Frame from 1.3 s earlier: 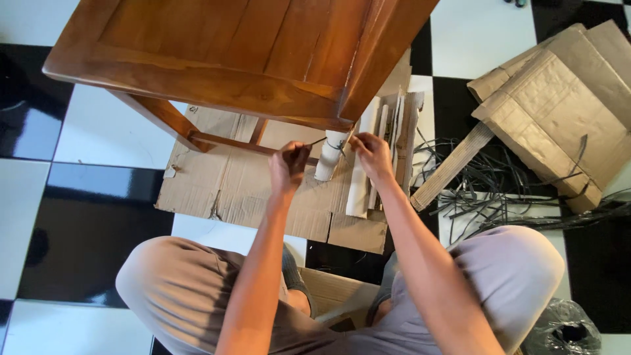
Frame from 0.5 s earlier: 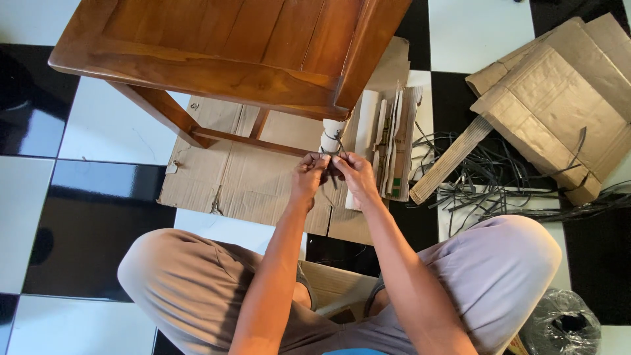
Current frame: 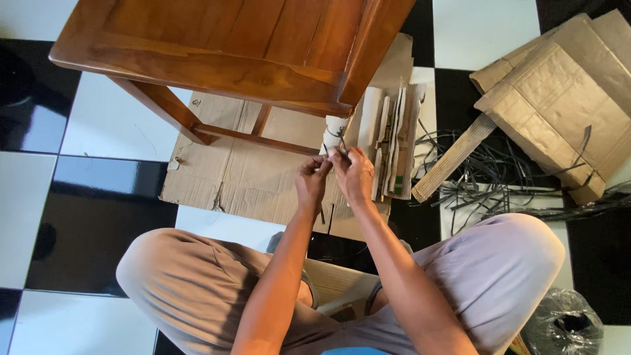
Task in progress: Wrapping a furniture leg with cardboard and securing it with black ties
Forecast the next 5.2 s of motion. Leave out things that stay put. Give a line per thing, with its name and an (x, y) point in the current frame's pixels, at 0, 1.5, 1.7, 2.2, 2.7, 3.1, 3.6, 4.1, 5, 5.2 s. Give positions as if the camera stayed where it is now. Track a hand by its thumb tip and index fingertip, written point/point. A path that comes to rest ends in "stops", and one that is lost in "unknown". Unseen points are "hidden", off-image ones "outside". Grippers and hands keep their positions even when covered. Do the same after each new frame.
left hand: (332, 159)/(331, 162) (317, 153)/(320, 154) (322, 155)/(322, 154) (324, 165)/(329, 149) (321, 162)/(320, 170) (316, 157)/(315, 169) (309, 150)/(304, 161) (322, 169)/(320, 172) (331, 151)/(324, 154) (332, 153)/(325, 152)
right hand: (330, 154)/(335, 158) (329, 156)/(329, 158) (329, 156)/(334, 156) (329, 158)/(327, 157) (331, 162)/(328, 156) (337, 159)/(337, 156) (349, 152)/(348, 152) (336, 159)/(334, 154) (331, 158)/(330, 161) (333, 159)/(331, 163)

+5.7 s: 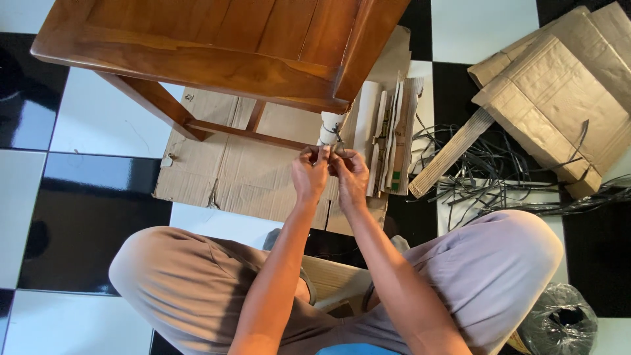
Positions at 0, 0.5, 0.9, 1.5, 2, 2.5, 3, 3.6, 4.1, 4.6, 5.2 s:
black plastic tie: hidden hidden hidden hidden hidden hidden hidden (431, 193) (365, 182) (352, 187) (332, 143)
left hand: (326, 149)/(327, 158) (326, 154)/(326, 158) (327, 153)/(327, 152) (323, 145)/(323, 146) (329, 147)/(327, 146) (321, 168)/(324, 170) (363, 206)/(360, 205) (370, 207)/(371, 207) (356, 192)/(360, 196) (341, 198)/(340, 198) (315, 145)/(321, 125)
right hand: (332, 154)/(336, 153) (331, 157)/(329, 151) (328, 160)/(324, 156) (334, 158)/(335, 159) (328, 165)/(328, 163) (339, 177)/(339, 174) (405, 199)/(408, 196) (419, 206)/(423, 199) (351, 216)/(351, 214) (365, 163)/(362, 169) (342, 142)/(344, 145)

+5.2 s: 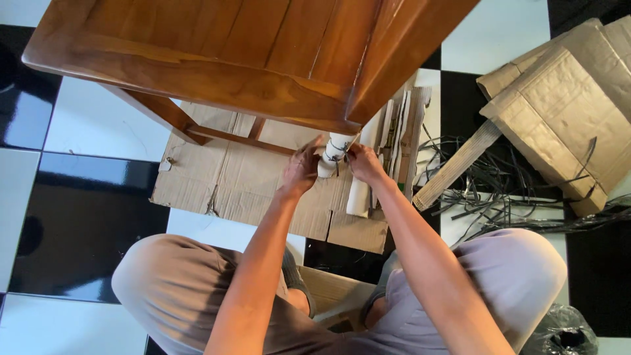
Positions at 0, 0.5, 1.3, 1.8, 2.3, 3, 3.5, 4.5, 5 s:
black plastic tie: (333, 154) (331, 171) (327, 200) (329, 198) (328, 191) (326, 182) (331, 180) (331, 176) (331, 172)
left hand: (316, 157)/(322, 136) (319, 171)/(319, 176) (334, 183)/(332, 188) (330, 195)/(332, 191) (328, 195)/(331, 190) (317, 169)/(320, 175) (326, 175)/(326, 177) (322, 182)/(320, 189) (316, 181)/(311, 190)
right hand: (344, 153)/(345, 155) (350, 164)/(350, 163) (326, 201)/(326, 199) (329, 183)/(333, 182) (331, 184)/(332, 189) (330, 185)/(332, 191) (333, 179)/(335, 180) (344, 176)/(344, 174) (352, 171)/(354, 171)

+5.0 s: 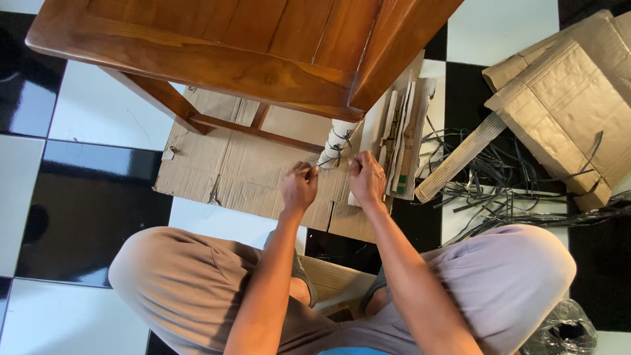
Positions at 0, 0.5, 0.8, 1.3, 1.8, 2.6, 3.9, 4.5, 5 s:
left hand: (317, 170)/(312, 178) (325, 179)/(326, 191) (326, 162)/(326, 175) (331, 165)/(324, 168) (330, 164)/(326, 172) (327, 162)/(323, 168) (329, 158)/(327, 160) (342, 186)/(341, 190) (345, 196)/(345, 199)
right hand: (352, 160)/(355, 160) (334, 170)/(335, 168) (330, 170)/(333, 172) (330, 172)/(332, 174) (333, 169)/(335, 167) (327, 173)/(330, 172) (345, 191)/(345, 189) (403, 201)/(409, 195) (415, 200)/(422, 193)

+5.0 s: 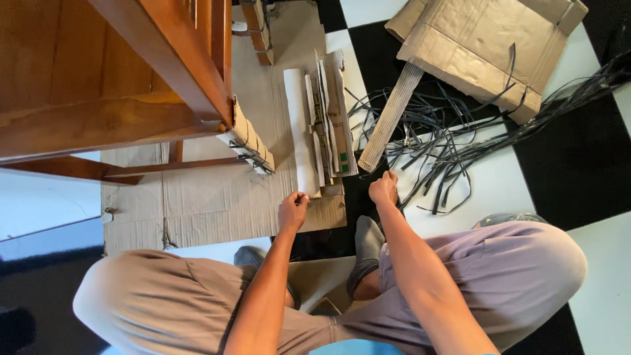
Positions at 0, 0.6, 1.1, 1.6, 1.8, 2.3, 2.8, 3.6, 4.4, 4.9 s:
black plastic tie: (391, 168) (322, 201) (294, 200) (287, 177) (285, 163) (264, 174) (275, 181) (287, 200) (277, 199) (270, 197)
left hand: (307, 198)/(308, 200) (308, 194)/(312, 203) (287, 198)/(288, 196) (252, 187)/(254, 188) (250, 177)/(250, 175) (261, 175)/(260, 162) (261, 187)/(260, 190) (282, 194)/(282, 200) (286, 199)/(285, 200) (276, 205)/(277, 201)
right hand: (379, 179)/(385, 169) (302, 231)/(302, 233) (290, 208)/(292, 203) (329, 164)/(330, 168) (326, 140)/(324, 146) (296, 148)/(295, 144) (294, 166)/(300, 168) (288, 202)/(288, 205) (274, 195)/(273, 188) (271, 201)/(268, 195)

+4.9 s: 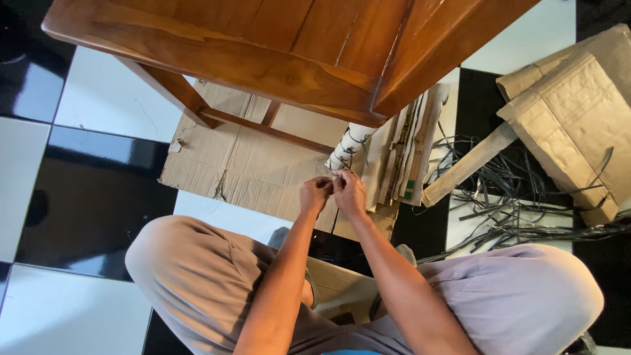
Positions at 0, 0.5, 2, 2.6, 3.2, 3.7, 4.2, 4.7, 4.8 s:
left hand: (332, 187)/(332, 183) (328, 178)/(326, 184) (322, 174)/(319, 175) (319, 172)/(315, 170) (331, 186)/(329, 183) (330, 176)/(326, 179) (332, 171)/(328, 169) (332, 171)/(333, 174) (332, 173)/(334, 174)
right hand: (335, 181)/(333, 174) (333, 178)/(333, 179) (355, 174)/(353, 172) (354, 177)/(351, 172) (335, 178)/(333, 173) (333, 178)/(331, 176) (332, 179)/(332, 175) (337, 174)/(339, 174) (339, 173)/(339, 172)

